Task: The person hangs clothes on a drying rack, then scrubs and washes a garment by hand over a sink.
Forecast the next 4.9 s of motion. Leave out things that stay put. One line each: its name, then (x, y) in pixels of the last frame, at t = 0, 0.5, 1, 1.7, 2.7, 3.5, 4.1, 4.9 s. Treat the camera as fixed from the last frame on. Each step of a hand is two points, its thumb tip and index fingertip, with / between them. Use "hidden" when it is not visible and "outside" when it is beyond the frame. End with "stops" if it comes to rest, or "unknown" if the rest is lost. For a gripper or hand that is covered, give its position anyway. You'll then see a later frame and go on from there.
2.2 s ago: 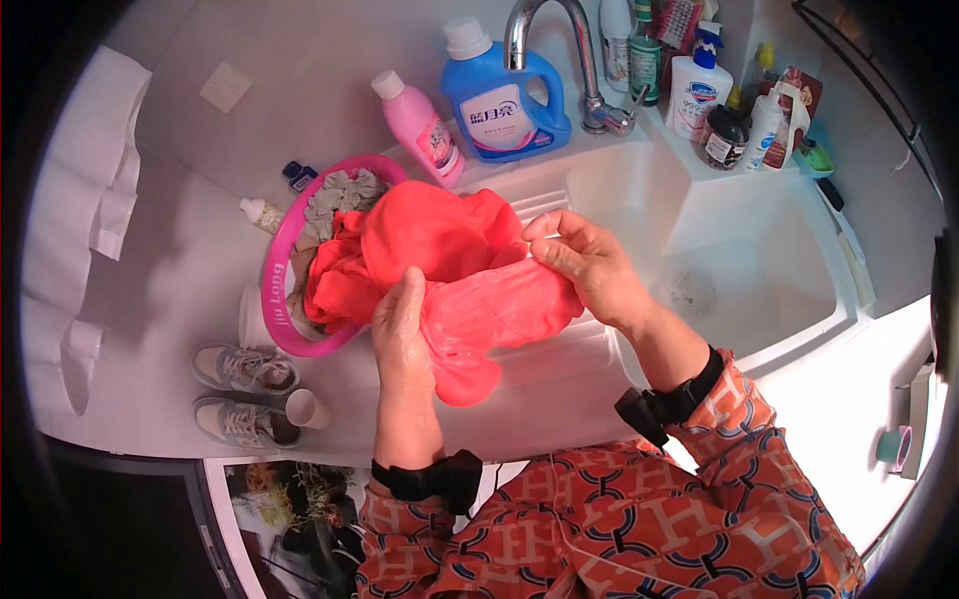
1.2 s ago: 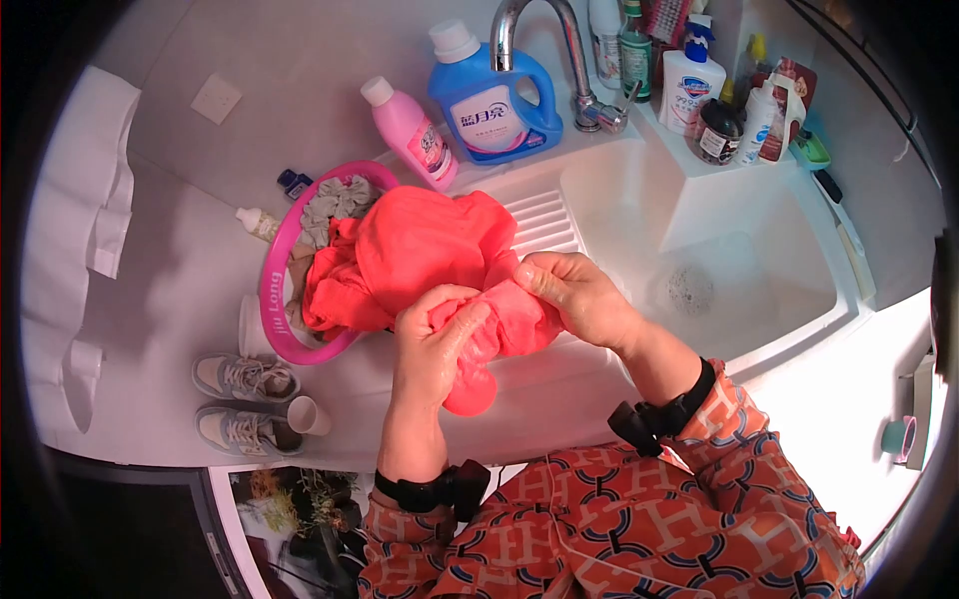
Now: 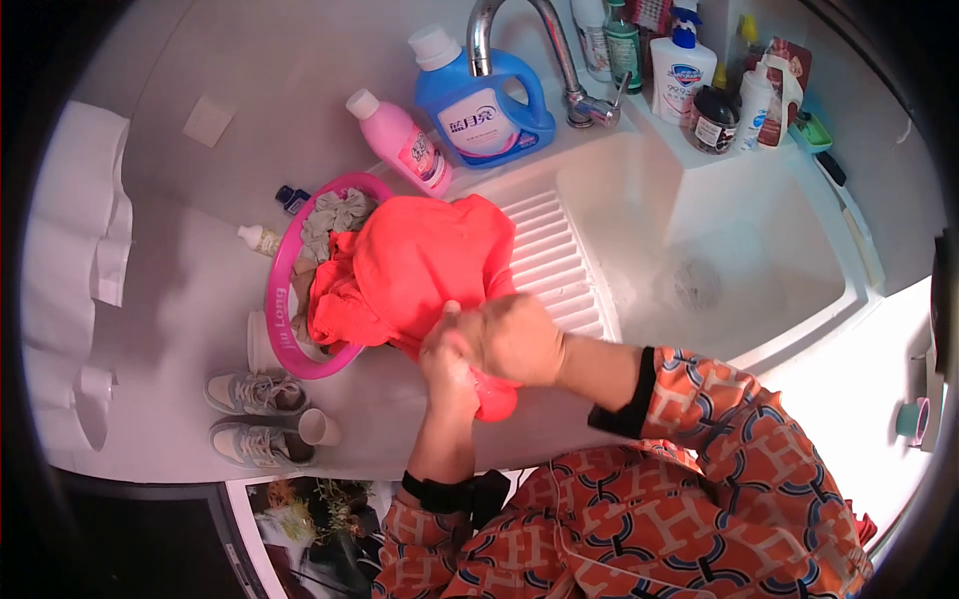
coral red garment: (426, 285) (428, 287) (445, 274) (458, 284) (439, 292) (403, 279) (412, 292) (407, 279)
left hand: (436, 307)/(456, 316) (465, 270)/(458, 266) (479, 320)/(460, 301) (452, 295)/(439, 273) (475, 332)/(478, 312) (411, 287)/(449, 283) (368, 274)/(411, 260) (416, 303)/(447, 286)
right hand: (454, 336)/(481, 329) (485, 322)/(488, 290) (530, 231)/(513, 248) (555, 242)/(532, 258) (503, 280)/(484, 282) (415, 332)/(458, 330) (443, 304)/(473, 320) (413, 335)/(449, 330)

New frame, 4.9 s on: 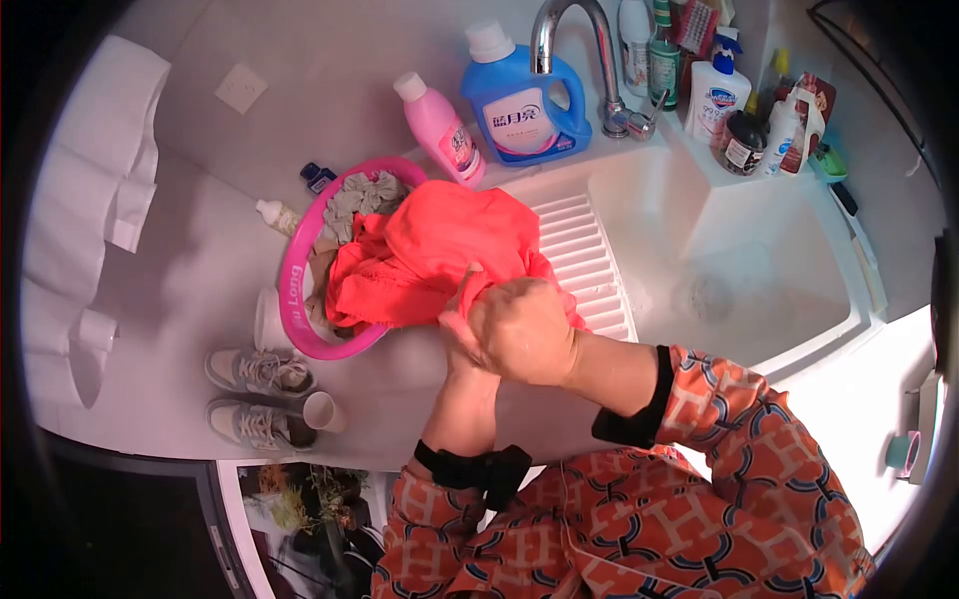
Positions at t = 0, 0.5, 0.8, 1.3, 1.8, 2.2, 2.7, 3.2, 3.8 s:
coral red garment: (453, 262) (463, 274) (471, 275) (452, 272) (475, 278) (497, 283) (515, 278) (502, 282) (438, 270)
left hand: (457, 287)/(488, 274) (463, 259)/(493, 246) (487, 301)/(492, 275) (482, 275)/(501, 261) (513, 315)/(513, 310) (445, 286)/(455, 296) (517, 280)/(518, 276) (498, 279)/(516, 270) (464, 279)/(483, 273)
right hand: (457, 318)/(493, 316) (508, 207)/(508, 254) (538, 236)/(521, 263) (513, 307)/(517, 307) (570, 239)/(540, 253) (604, 222)/(565, 244) (638, 224)/(598, 233) (616, 242)/(580, 255) (458, 289)/(470, 268)

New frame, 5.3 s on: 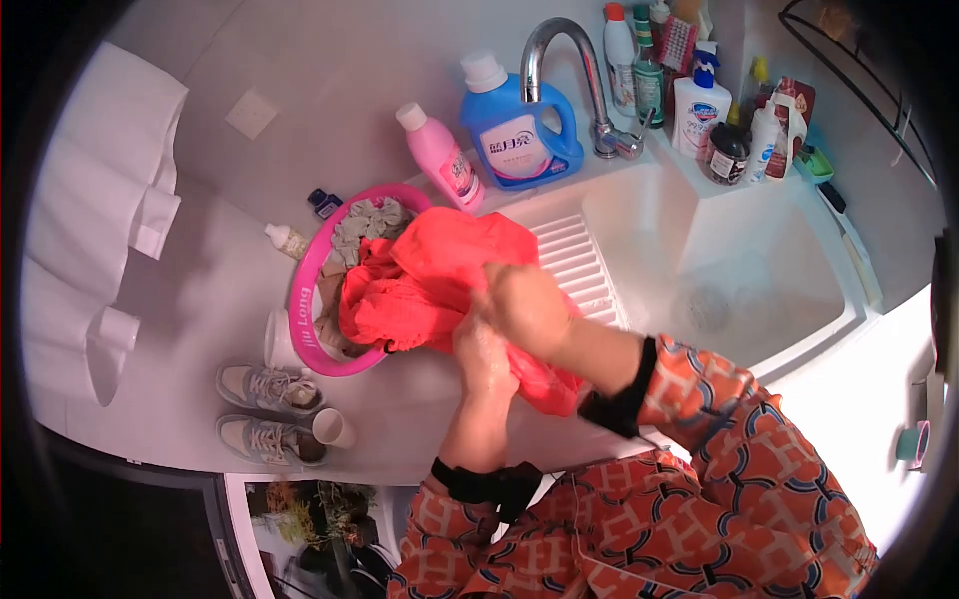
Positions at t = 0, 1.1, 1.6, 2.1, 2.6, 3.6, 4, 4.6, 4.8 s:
left hand: (469, 294)/(492, 295) (450, 310)/(463, 282) (473, 296)/(492, 285) (479, 302)/(490, 285) (426, 299)/(472, 282) (461, 335)/(482, 312) (464, 317)/(484, 299) (484, 328)/(488, 308) (467, 318)/(480, 297)
right hand: (472, 304)/(485, 273) (561, 247)/(535, 268) (488, 293)/(471, 242) (472, 299)/(454, 259) (498, 272)/(488, 236) (460, 365)/(488, 357) (460, 352)/(489, 353) (523, 269)/(505, 288) (526, 306)/(512, 301)

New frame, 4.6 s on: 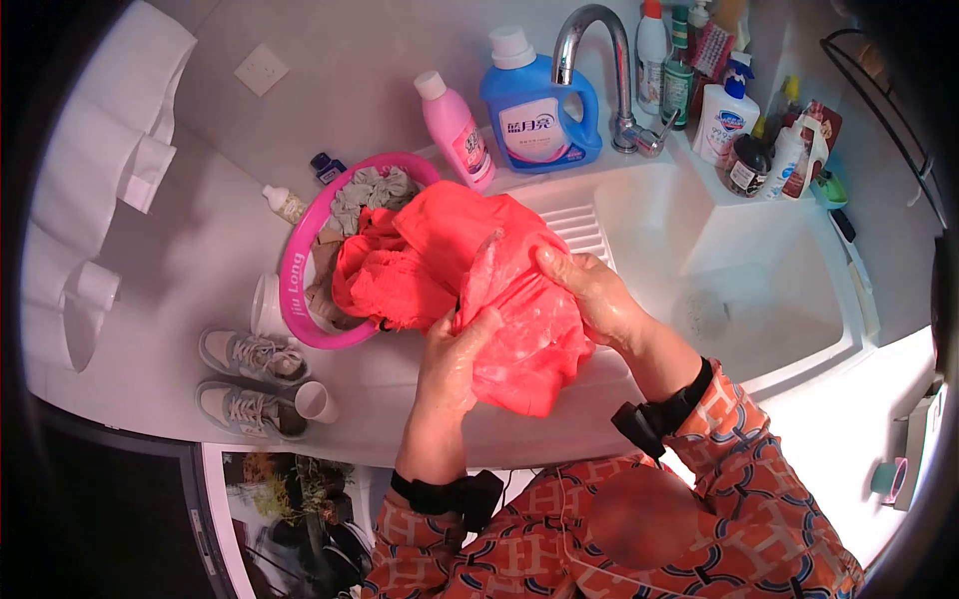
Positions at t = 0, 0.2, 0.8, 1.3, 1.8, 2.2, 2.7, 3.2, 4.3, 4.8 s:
left hand: (492, 312)/(496, 291) (476, 301)/(490, 279) (478, 306)/(452, 258) (489, 324)/(490, 298) (506, 326)/(505, 321) (503, 325)/(502, 320) (508, 326)/(508, 327) (513, 321)/(511, 324) (492, 321)/(496, 320) (499, 322)/(501, 320)
right hand: (540, 254)/(517, 272) (541, 295)/(523, 287) (529, 326)/(515, 296) (535, 314)/(538, 319) (540, 305)/(539, 309) (530, 341)/(532, 332) (533, 329)/(538, 324) (536, 328)/(541, 323) (535, 302)/(542, 313) (522, 325)/(528, 315)

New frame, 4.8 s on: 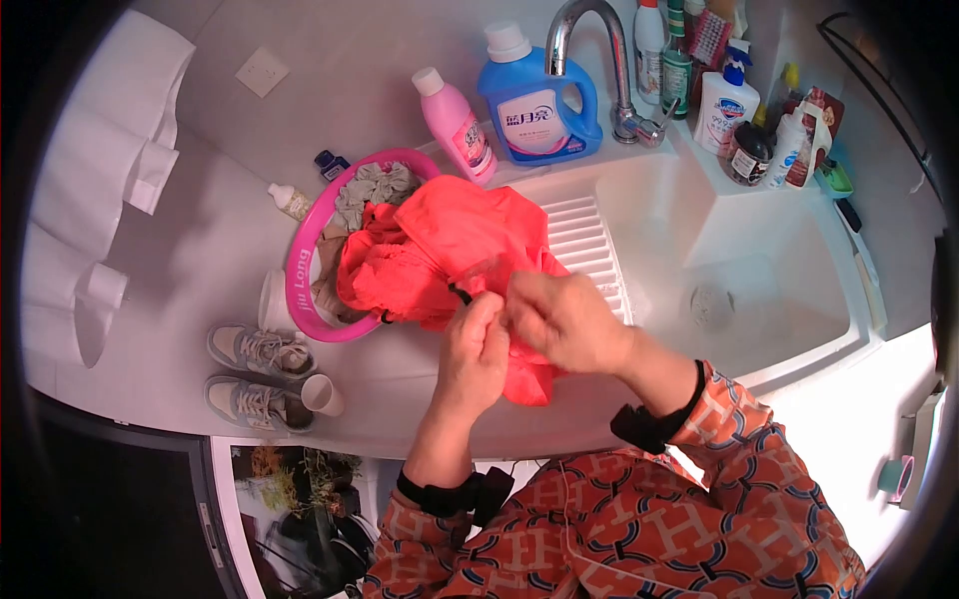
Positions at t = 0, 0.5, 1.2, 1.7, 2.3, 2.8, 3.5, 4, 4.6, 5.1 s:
coral red garment: (460, 262) (459, 263) (458, 264) (461, 262) (478, 272) (484, 274) (494, 277) (472, 259) (463, 263) (477, 275)
left hand: (496, 313)/(498, 311) (490, 317)/(502, 312) (491, 317)/(504, 309) (499, 318)/(512, 310) (475, 305)/(485, 288) (446, 314)/(423, 257) (448, 331)/(409, 258) (453, 276)/(488, 261) (474, 282)/(499, 269) (383, 278)/(415, 293)
right hand: (517, 315)/(524, 305) (500, 330)/(506, 318) (492, 310)/(509, 305) (496, 307)/(509, 302) (564, 235)/(547, 210) (574, 301)/(558, 288) (593, 277)/(560, 227) (462, 338)/(470, 320) (455, 283)/(464, 282) (555, 203)/(540, 233)

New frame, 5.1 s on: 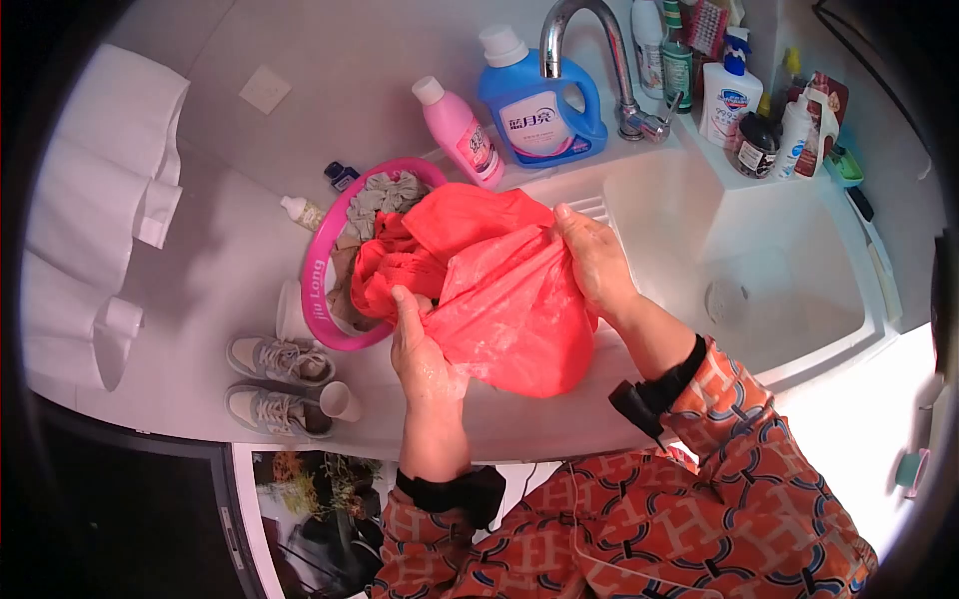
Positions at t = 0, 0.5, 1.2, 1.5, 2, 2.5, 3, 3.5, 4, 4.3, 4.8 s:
coral red garment: (482, 285) (484, 284) (465, 267) (464, 272) (492, 287) (479, 293) (486, 283) (455, 266) (451, 268) (460, 265) (472, 277)
left hand: (391, 292)/(423, 305) (385, 296)/(423, 298) (456, 283)/(486, 272) (457, 287)/(485, 289) (397, 312)/(379, 303) (435, 294)/(418, 282) (472, 287)/(475, 293) (443, 277)/(477, 267) (445, 289)/(469, 283) (445, 295)/(470, 290) (452, 280)/(467, 263)
right hand: (556, 209)/(544, 239) (566, 232)/(526, 229) (445, 319)/(461, 310) (466, 281)/(482, 279) (600, 237)/(572, 214) (548, 299)/(536, 254) (551, 268)/(525, 253) (448, 294)/(477, 301) (441, 323)/(474, 320) (439, 340)/(465, 335) (508, 223)/(488, 238)

